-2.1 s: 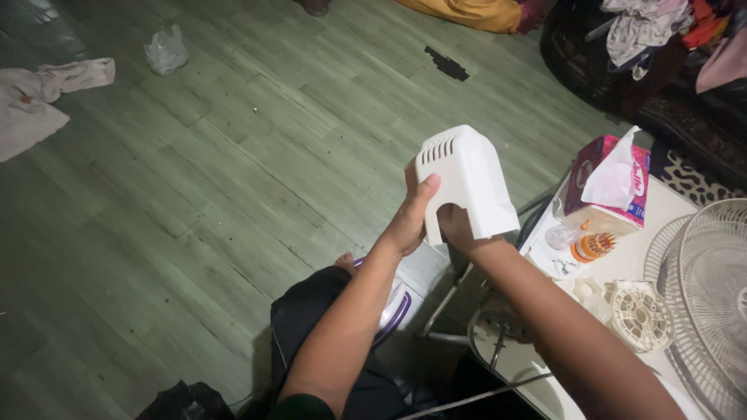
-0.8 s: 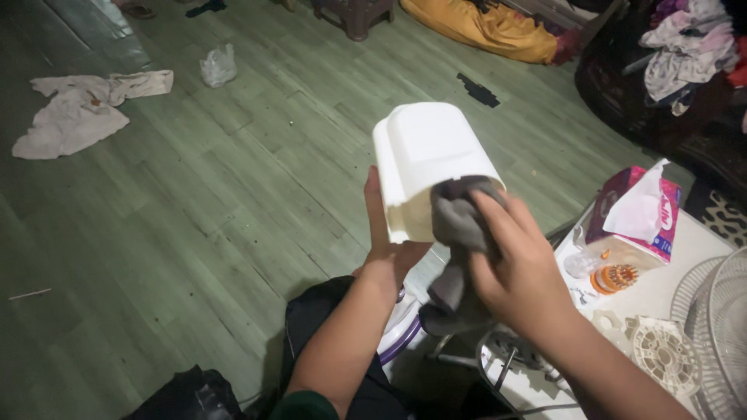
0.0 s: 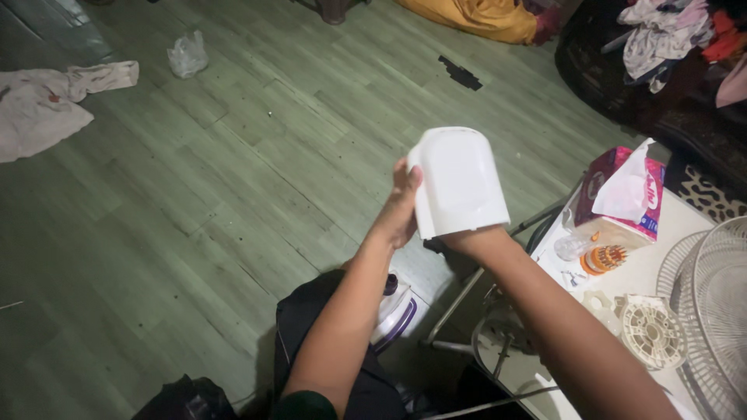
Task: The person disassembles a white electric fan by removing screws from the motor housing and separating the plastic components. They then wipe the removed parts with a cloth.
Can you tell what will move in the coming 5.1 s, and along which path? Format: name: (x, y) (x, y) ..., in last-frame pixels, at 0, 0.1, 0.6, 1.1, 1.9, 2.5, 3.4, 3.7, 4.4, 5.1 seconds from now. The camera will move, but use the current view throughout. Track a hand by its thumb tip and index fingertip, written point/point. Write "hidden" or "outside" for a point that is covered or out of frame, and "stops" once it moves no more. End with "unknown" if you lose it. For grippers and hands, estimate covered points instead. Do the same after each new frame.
white plastic fan motor housing: (459, 181) (457, 181) (455, 180) (416, 156) (355, 125) (345, 126) (443, 164) (424, 161) (418, 151) (388, 151)
dark gray cloth: (439, 245) (445, 247) (441, 248) (427, 274) (471, 232) (456, 214) (449, 247) (459, 252) (458, 260) (439, 273)
left hand: (418, 169)/(417, 155) (423, 171)/(415, 159) (418, 170)/(414, 161) (391, 154)/(368, 136) (324, 162)/(320, 132) (325, 142)/(349, 128) (384, 162)/(417, 155) (386, 162)/(372, 168) (391, 152)/(367, 141) (331, 145)/(393, 122)
right hand: (418, 195)/(414, 166) (417, 195)/(415, 164) (420, 206)/(412, 184) (433, 275)/(425, 269) (478, 228)/(469, 198) (468, 220)/(452, 198) (407, 173)/(404, 142) (412, 197)/(400, 173) (448, 222)/(447, 213) (448, 253)/(427, 216)

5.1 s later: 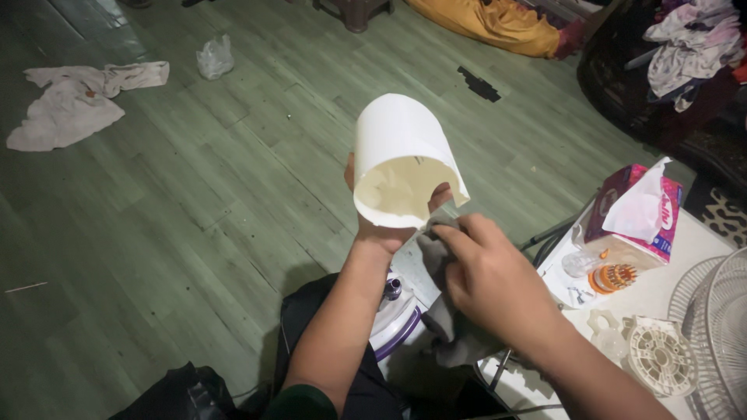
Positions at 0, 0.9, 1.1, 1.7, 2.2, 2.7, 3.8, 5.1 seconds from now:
white plastic fan motor housing: (405, 161) (404, 158) (408, 159) (411, 159) (422, 163) (488, 201) (462, 188) (520, 213)
dark gray cloth: (446, 286) (449, 275) (463, 274) (477, 279) (476, 246) (431, 273) (527, 257) (539, 264)
left hand: (350, 151)/(412, 133) (351, 152)/(409, 136) (353, 152)/(412, 136) (356, 148)/(415, 134) (364, 152)/(425, 139) (431, 179)/(456, 169) (455, 213)/(407, 142) (493, 251)/(517, 218)
right hand: (457, 267)/(439, 227) (452, 265)/(444, 246) (476, 270)/(462, 243) (491, 259)/(473, 222) (496, 254)/(482, 207) (455, 249)/(448, 236) (546, 276)/(535, 234) (544, 289)/(540, 268)

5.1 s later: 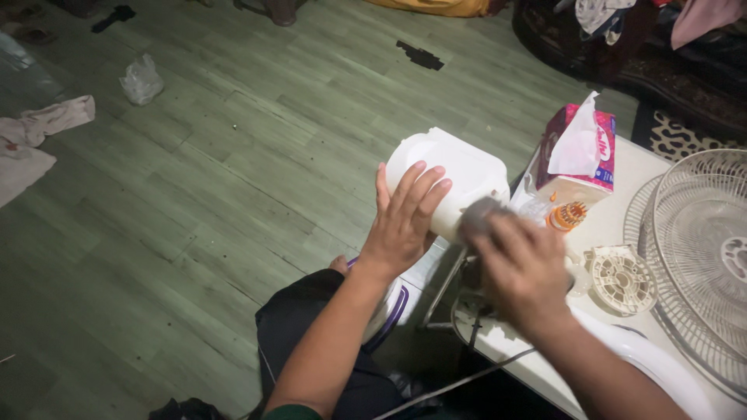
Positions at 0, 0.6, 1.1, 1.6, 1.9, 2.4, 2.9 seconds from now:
white plastic fan motor housing: (453, 178) (458, 208) (375, 163) (415, 172) (454, 190) (613, 264) (704, 299)
dark gray cloth: (480, 224) (519, 224) (484, 228) (692, 281) (724, 352) outside outside
left hand: (440, 221)/(448, 185) (449, 255)/(426, 174) (337, 196)/(373, 154) (376, 189)/(398, 173) (432, 204)/(424, 185) (614, 300)/(572, 211) (671, 338)/(673, 249)
right hand: (490, 246)/(481, 227) (539, 219)/(518, 189) (503, 244)/(483, 219) outside/(742, 259) outside outside outside

